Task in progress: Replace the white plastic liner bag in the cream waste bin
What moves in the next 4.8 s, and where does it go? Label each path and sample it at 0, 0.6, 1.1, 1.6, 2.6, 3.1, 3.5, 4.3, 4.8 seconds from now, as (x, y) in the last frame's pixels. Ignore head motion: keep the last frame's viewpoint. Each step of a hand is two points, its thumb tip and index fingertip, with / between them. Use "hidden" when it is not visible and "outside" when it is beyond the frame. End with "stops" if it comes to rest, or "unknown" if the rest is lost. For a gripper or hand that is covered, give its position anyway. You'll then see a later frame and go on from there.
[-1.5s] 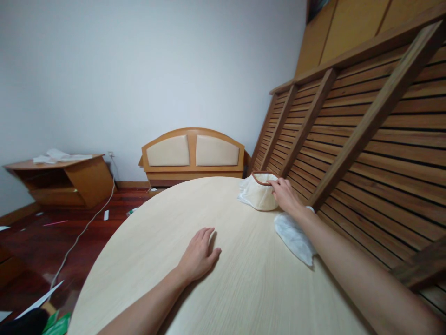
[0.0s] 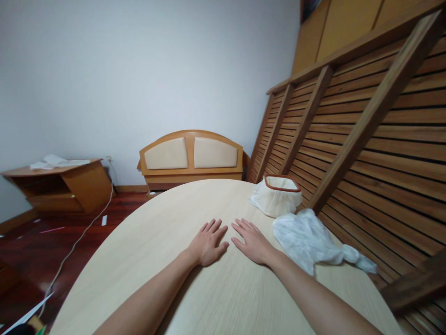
cream waste bin: (280, 198) (280, 198) (280, 198) (280, 200) (229, 220) (231, 218) (230, 218) (218, 206) (212, 209)
brown bin rim ring: (282, 183) (282, 183) (282, 183) (282, 185) (229, 205) (244, 214) (243, 215) (254, 213) (249, 273)
white plastic liner bag: (275, 198) (275, 198) (275, 198) (269, 198) (226, 220) (223, 210) (223, 210) (215, 202) (210, 197)
left hand: (229, 244)/(228, 227) (227, 244)/(227, 228) (221, 236)/(224, 229) (205, 225)/(208, 222) (238, 239)/(211, 201) (238, 236)/(220, 204) (238, 235)/(220, 203) (226, 223)/(202, 197) (219, 214)/(196, 197)
right hand: (232, 239)/(231, 225) (232, 239)/(229, 225) (233, 231)/(232, 231) (267, 193)/(266, 184) (222, 212)/(223, 202) (228, 212)/(237, 187) (228, 213)/(235, 187) (236, 211)/(241, 182) (229, 285)/(229, 250)

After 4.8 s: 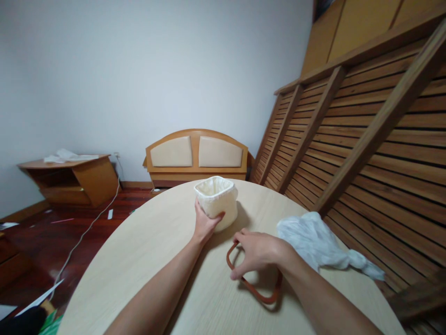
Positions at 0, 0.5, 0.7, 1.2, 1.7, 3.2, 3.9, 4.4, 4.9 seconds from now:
cream waste bin: (218, 207) (213, 206) (214, 204) (220, 205) hidden (236, 225) stops
white plastic liner bag: (216, 195) (215, 200) (214, 199) (219, 200) (235, 201) (232, 205) (240, 202) (245, 199) (238, 212)
left hand: (224, 212)/(202, 194) (205, 204)/(204, 196) (209, 205)/(206, 197) (221, 210)/(200, 196) unknown
right hand: (234, 281)/(234, 248) (233, 224)/(233, 223) (235, 207)/(234, 210) (234, 204)/(235, 209) (242, 195)/(245, 200) (251, 194)/(261, 196) (268, 177)/(263, 177) (277, 176)/(268, 167) (244, 221)/(231, 211)

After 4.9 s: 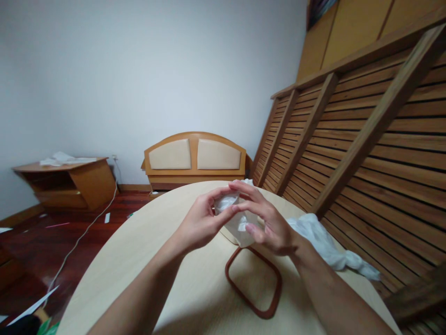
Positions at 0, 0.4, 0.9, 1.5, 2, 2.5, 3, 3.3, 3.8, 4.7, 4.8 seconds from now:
white plastic liner bag: (237, 214) (239, 216) (243, 213) (247, 216) (211, 215) (239, 200) (227, 196) (212, 196) (153, 238) stops
white plastic bag with handles: (320, 243) (320, 243) (320, 243) (320, 243) (320, 243) (320, 243) (320, 243) (320, 243) (297, 242) (292, 217) (297, 237)
left hand: (241, 206)/(243, 190) (220, 204)/(233, 201) (216, 208)/(227, 196) (242, 209)/(234, 171) unknown
right hand: (242, 223)/(230, 214) (256, 183)/(249, 186) (267, 191)/(266, 181) (262, 218)/(258, 184) (240, 224)/(228, 198) (259, 194)/(255, 172) (243, 221)/(229, 183) (257, 195)/(246, 194) (271, 216)/(271, 212) (281, 182)/(288, 166) (274, 189)/(277, 171)

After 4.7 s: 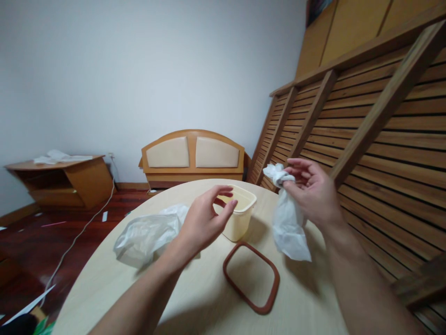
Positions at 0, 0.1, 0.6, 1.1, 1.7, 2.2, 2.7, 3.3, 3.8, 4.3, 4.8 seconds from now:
white plastic bag with handles: (289, 214) (293, 234) (232, 260) (240, 268) (243, 235) (236, 256) (233, 257) (234, 256) (227, 257) (227, 252) (228, 241)
left hand: (237, 201)/(235, 191) (245, 206)/(242, 191) (233, 198)/(236, 202) (231, 202)/(231, 199) (232, 198)/(232, 199) (233, 188)/(230, 188) (230, 193)/(231, 190) (225, 186)/(225, 188) (226, 186)/(221, 187) (227, 186)/(217, 192) (229, 185)/(220, 195)
right hand: (279, 179)/(285, 163) (271, 186)/(275, 168) (246, 209)/(242, 207) (247, 212)/(249, 213) (244, 211)/(245, 215) (255, 181)/(259, 184) (243, 204)/(240, 202) (259, 194)/(251, 202) unknown

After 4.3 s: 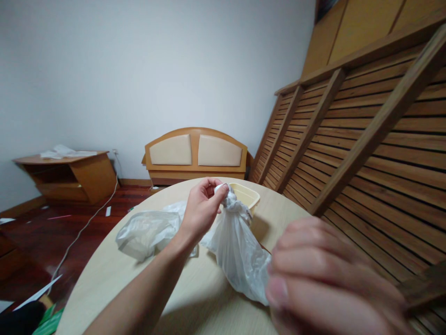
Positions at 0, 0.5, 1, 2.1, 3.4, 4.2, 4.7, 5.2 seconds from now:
cream waste bin: (241, 207) (241, 207) (241, 207) (241, 207) (241, 207) hidden hidden (236, 216)
white plastic bag with handles: (237, 247) (237, 236) (243, 238) (243, 222) (262, 205) (247, 235) (233, 240) (191, 189)
left hand: (233, 184)/(223, 190) (236, 182)/(225, 192) (243, 193)/(239, 178) (224, 182)/(211, 162) (264, 221)/(261, 202) (262, 212)/(259, 203) (238, 191)/(235, 189) unknown
right hand: (273, 307)/(278, 324) (253, 187)/(254, 185) (240, 211)/(239, 183) (269, 179)/(265, 164) (264, 180)/(254, 177) (250, 194)/(232, 198) (248, 193)/(238, 200) (236, 226)/(239, 228)

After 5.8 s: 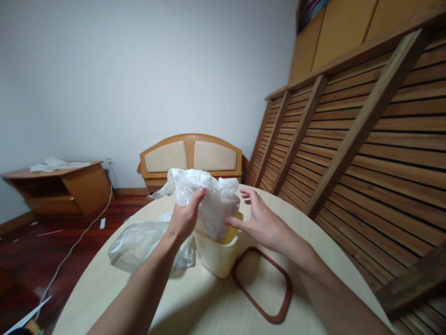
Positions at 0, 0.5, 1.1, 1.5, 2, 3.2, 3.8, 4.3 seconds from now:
white plastic bag with handles: (208, 200) (211, 206) (211, 202) (208, 200) (210, 196) (230, 207) (218, 220) (217, 244)
left hand: (203, 186)/(204, 184) (230, 210)/(231, 202) (213, 189)/(208, 185) (209, 186)/(202, 179) (221, 197)/(217, 191) (202, 188)/(195, 201) (184, 225)/(182, 231) (185, 268)/(186, 271)
right hand: (225, 220)/(236, 192) (227, 215)/(224, 203) (229, 218)/(228, 220) (228, 217)/(229, 227) (251, 182)/(245, 185) (255, 194)/(259, 199) (243, 218)/(237, 209) (250, 273)/(248, 280)

